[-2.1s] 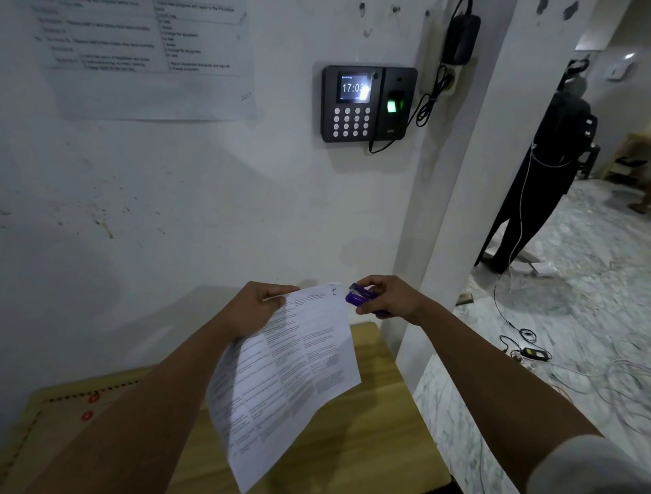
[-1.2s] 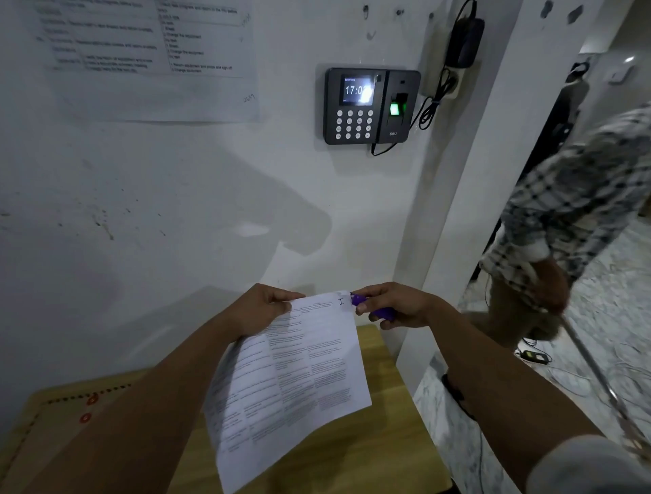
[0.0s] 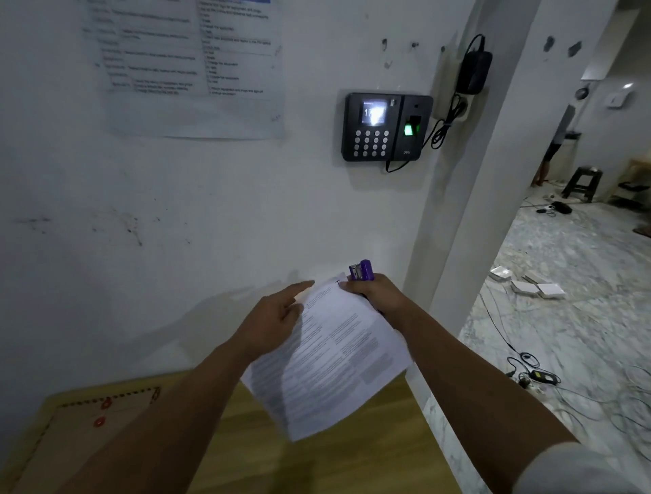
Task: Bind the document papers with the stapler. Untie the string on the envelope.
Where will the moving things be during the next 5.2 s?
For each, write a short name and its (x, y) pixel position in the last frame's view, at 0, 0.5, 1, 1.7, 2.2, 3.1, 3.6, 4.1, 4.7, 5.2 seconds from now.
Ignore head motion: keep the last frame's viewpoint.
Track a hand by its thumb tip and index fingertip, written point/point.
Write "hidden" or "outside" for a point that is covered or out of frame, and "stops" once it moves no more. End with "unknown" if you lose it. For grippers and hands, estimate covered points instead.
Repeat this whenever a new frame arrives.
white printed document papers: (325, 359) (231, 377) (164, 426) (133, 439) (130, 451) (225, 423) (281, 394) (311, 394) (294, 424) (293, 422)
purple stapler: (363, 274) (335, 296) (315, 353) (296, 357) (297, 358) (336, 343) (364, 329) (372, 345) (368, 411) (365, 405)
left hand: (300, 303)/(313, 281) (263, 291)/(280, 277) (231, 320)/(248, 314) (208, 331)/(227, 324) (217, 336)/(237, 331) (268, 329)/(286, 325) (302, 319)/(317, 315) (316, 334)/(331, 331) (295, 402)/(306, 395) (290, 408)/(290, 391)
right hand: (340, 285)/(341, 285) (322, 265)/(319, 286) (285, 303)/(302, 338) (272, 358)/(281, 358) (273, 339)/(282, 356) (312, 328)/(314, 346) (341, 321)/(346, 334) (350, 331)/(354, 345) (358, 417)/(369, 409) (347, 405)/(368, 387)

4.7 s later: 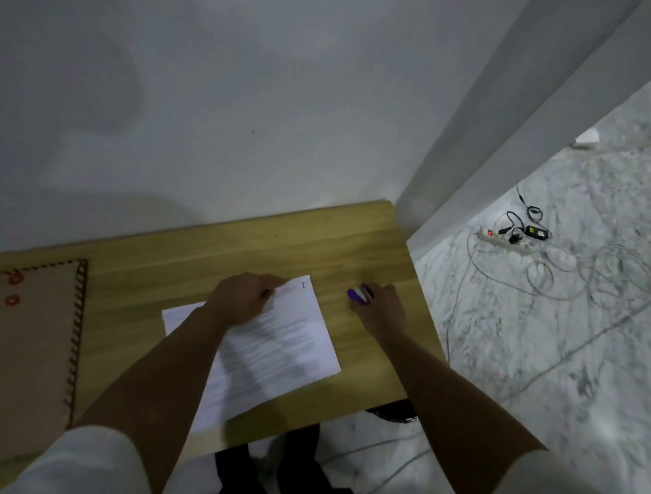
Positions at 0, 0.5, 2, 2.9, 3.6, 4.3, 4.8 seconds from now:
white printed document papers: (259, 348) (252, 357) outside stops
left hand: (268, 290)/(284, 279) (260, 301)/(262, 278) outside stops
right hand: (348, 304)/(362, 294) (337, 296)/(365, 273) outside/(11, 311) outside outside/(5, 286) (4, 271)/(7, 271) (20, 282)/(28, 284)

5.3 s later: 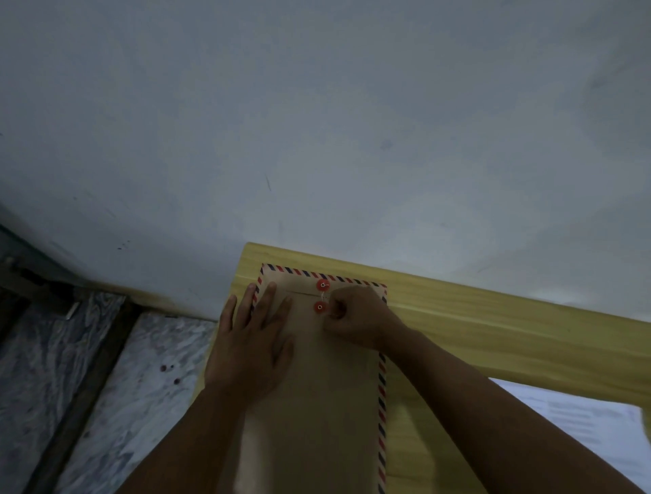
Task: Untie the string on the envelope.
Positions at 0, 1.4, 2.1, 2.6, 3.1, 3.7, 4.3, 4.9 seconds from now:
right hand: (329, 322)/(337, 322) (326, 294)/(335, 301) (355, 289)/(352, 286) (305, 293)/(313, 288) (313, 287)/(318, 287) (357, 258)/(348, 259) (316, 299)/(316, 297) (340, 297)/(345, 295)

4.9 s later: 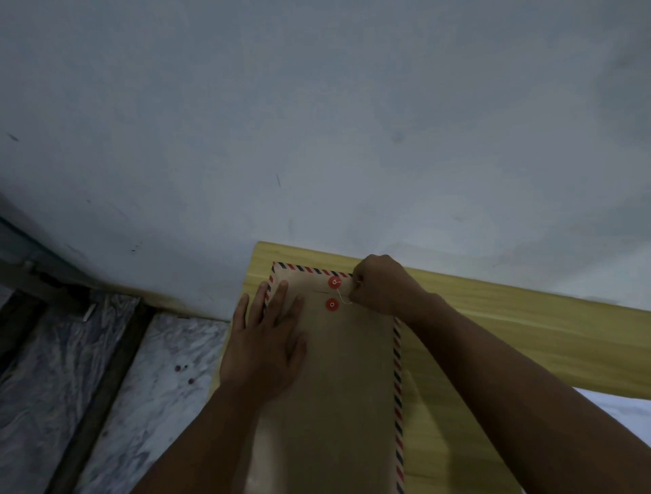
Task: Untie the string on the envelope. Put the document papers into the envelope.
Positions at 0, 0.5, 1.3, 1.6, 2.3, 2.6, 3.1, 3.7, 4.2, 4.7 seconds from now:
brown string-tie envelope with striped border: (325, 382) (325, 382) (313, 417) (317, 463) (310, 469) outside outside outside outside (388, 480)
left hand: (300, 335)/(295, 302) (300, 334)/(289, 295) (329, 382)/(319, 320) (337, 440)/(347, 356) (366, 469)/(367, 404) outside/(419, 462) outside/(477, 429) outside/(491, 407) (497, 482)/(484, 407) (494, 467)/(477, 401)
right hand: (352, 294)/(357, 292) (343, 299)/(336, 271) (393, 334)/(385, 302) (396, 379)/(395, 340) (457, 440)/(448, 394) outside/(501, 456) (541, 492)/(532, 434) (578, 447)/(552, 397) (554, 462)/(529, 407) (639, 460)/outside

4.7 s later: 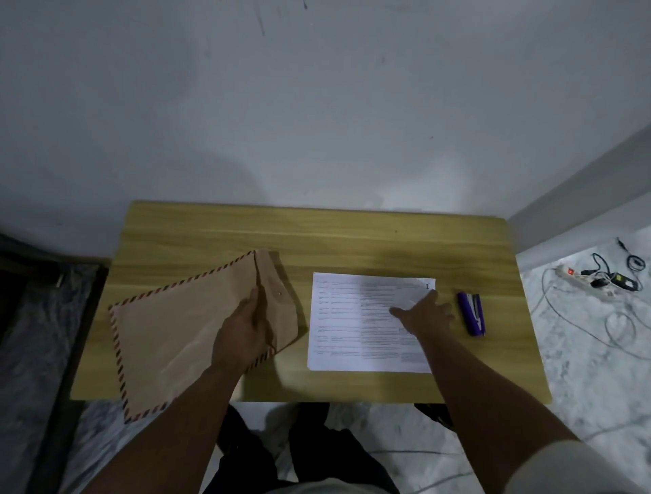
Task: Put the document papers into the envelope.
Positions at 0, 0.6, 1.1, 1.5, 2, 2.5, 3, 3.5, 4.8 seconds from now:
white printed document papers: (371, 322) (361, 324) (326, 328) (325, 329) (360, 268) (328, 259) (313, 265) (312, 268) (292, 260)
brown string-tie envelope with striped border: (195, 333) (187, 328) (187, 327) (188, 325) (188, 332) (184, 332) (184, 328) (186, 331) (207, 295)
left hand: (260, 318)/(254, 283) (252, 314)/(245, 278) (253, 315)/(246, 280) (254, 315)/(248, 281) (252, 314)/(248, 279) (252, 309)/(246, 277) (255, 319)/(247, 282) (261, 317)/(252, 284) (272, 278)/(258, 247)
right hand: (388, 310)/(434, 294) (399, 325)/(429, 310) (377, 300)/(397, 291) (375, 303)/(380, 300) (412, 215)/(409, 199) (375, 185)/(367, 159) (346, 192)/(337, 172) (344, 199)/(336, 177) (308, 234)/(316, 186)

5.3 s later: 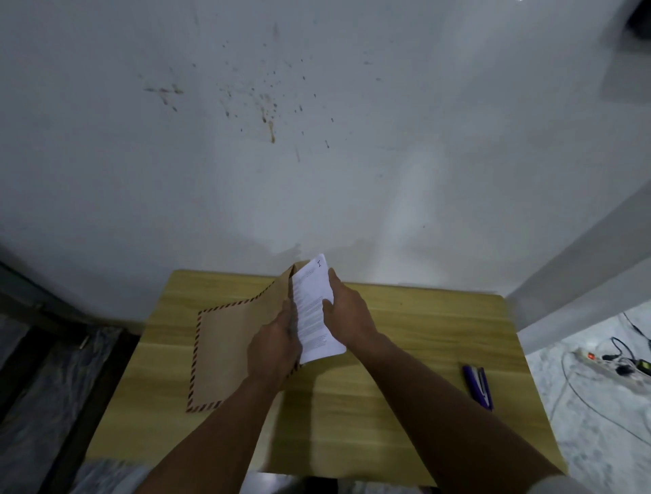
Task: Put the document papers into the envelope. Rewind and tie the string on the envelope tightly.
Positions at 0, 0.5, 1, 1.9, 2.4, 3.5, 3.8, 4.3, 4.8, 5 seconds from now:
white printed document papers: (310, 311) (308, 312) (311, 311) (309, 306) (304, 309) (326, 292) (314, 304) (330, 303) hidden hidden
brown string-tie envelope with striped border: (244, 344) (243, 347) (244, 348) (257, 334) (261, 346) (294, 360) (296, 373) (296, 367) (289, 361) (291, 363)
left hand: (293, 318)/(283, 289) (288, 312)/(279, 285) (294, 321)/(290, 299) (298, 315)/(295, 285) (296, 312)/(297, 305) (242, 287)/(250, 301) (252, 295)/(260, 304) (264, 292)/(270, 295) (258, 300)/(263, 300) (268, 305)/(265, 298)
right hand: (326, 299)/(333, 264) (326, 295)/(322, 281) (326, 294)/(319, 287) (318, 290)/(323, 278) (326, 305)/(308, 306) (345, 287)/(344, 293) (337, 305)/(346, 308) (339, 304)/(342, 303) (334, 294)/(336, 293) (314, 318)/(313, 321)

